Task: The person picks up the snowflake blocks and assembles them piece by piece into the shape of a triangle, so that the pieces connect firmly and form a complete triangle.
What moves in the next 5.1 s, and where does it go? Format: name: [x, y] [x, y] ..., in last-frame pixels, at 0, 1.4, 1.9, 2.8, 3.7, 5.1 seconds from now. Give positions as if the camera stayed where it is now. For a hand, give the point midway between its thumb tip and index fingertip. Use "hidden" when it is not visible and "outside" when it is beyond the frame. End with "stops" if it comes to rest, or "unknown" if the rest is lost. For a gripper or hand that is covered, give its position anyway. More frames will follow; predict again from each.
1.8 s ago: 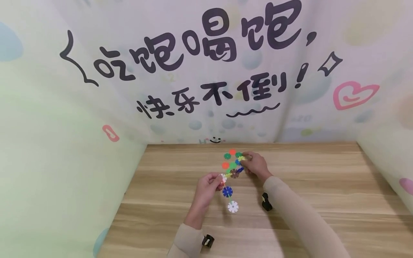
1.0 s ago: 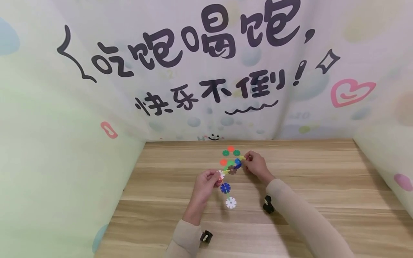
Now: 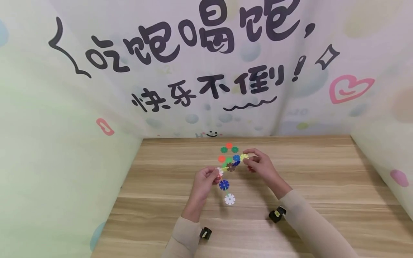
multicolored snowflake block assembly: [225, 180] [225, 181] [224, 180] [222, 162] [218, 159] [213, 158]
left hand: [218, 170] [218, 172] [219, 169] [221, 179] [215, 174] [212, 172]
right hand: [242, 156] [241, 162] [241, 159] [246, 148] [244, 151] [237, 155]

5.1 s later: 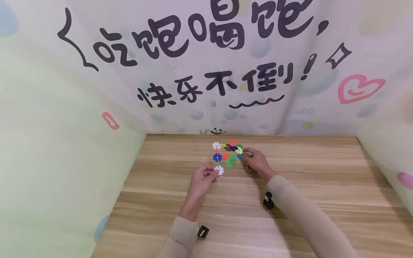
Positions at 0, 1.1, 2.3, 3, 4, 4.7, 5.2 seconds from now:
blue snowflake block: [240, 156] [244, 163] [231, 166] [230, 167] [223, 162] stops
right hand: [242, 153] [242, 163] [233, 166] [231, 167] [235, 156] [232, 156] [232, 159]

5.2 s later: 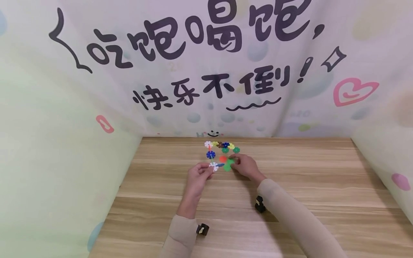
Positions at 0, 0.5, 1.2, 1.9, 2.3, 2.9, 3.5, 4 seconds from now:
light green snowflake block: [230, 162] [231, 166] [233, 169] [232, 166] [230, 164] [228, 166] [227, 165] [219, 161]

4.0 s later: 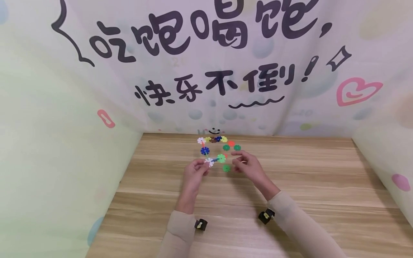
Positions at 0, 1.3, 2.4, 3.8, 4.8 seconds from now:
multicolored snowflake block assembly: [205, 150] [196, 149] [203, 150] [211, 152] [205, 151]
blue snowflake block: [215, 161] [207, 158] [212, 159] [219, 163] [214, 161]
light green snowflake block: [221, 158] [212, 155] [218, 157] [225, 162] [220, 159]
green snowflake block: [226, 168] [226, 168] [231, 168] [233, 160] [226, 158]
left hand: [208, 163] [200, 161] [205, 162] [212, 165] [207, 163]
right hand: [231, 157] [224, 167] [230, 166] [233, 160] [232, 155]

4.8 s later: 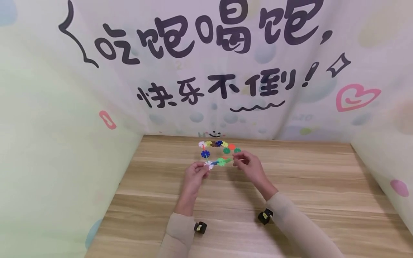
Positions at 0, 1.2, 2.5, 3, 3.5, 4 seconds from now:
teal green snowflake block: [237, 150] [237, 150] [239, 158] [242, 161] [238, 160] [238, 162]
right hand: [233, 157] [237, 150] [239, 157] [242, 157] [239, 157] [237, 159]

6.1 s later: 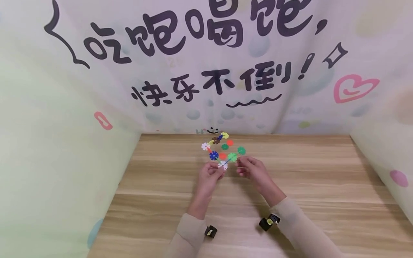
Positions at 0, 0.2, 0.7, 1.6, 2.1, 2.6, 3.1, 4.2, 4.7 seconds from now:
multicolored snowflake block assembly: [214, 156] [217, 157] [222, 161] [235, 189] [234, 191] [232, 190] [230, 190] [227, 193] [227, 193]
blue snowflake block: [227, 161] [231, 162] [237, 164] [250, 187] [248, 187] [245, 185] [242, 185] [240, 190] [240, 190]
light green snowflake block: [232, 157] [235, 157] [241, 159] [251, 179] [248, 179] [245, 178] [241, 178] [241, 182] [241, 182]
green snowflake block: [237, 154] [240, 154] [245, 154] [253, 172] [249, 172] [246, 171] [241, 172] [242, 176] [242, 176]
teal green snowflake block: [241, 150] [244, 150] [249, 150] [254, 166] [249, 166] [247, 165] [241, 166] [242, 169] [242, 169]
left hand: [222, 168] [226, 169] [230, 172] [215, 169] [219, 176] [217, 177] [215, 178] stops
right hand: [238, 158] [238, 160] [242, 162] [254, 180] [251, 180] [248, 178] [248, 172] [229, 142] [227, 144]

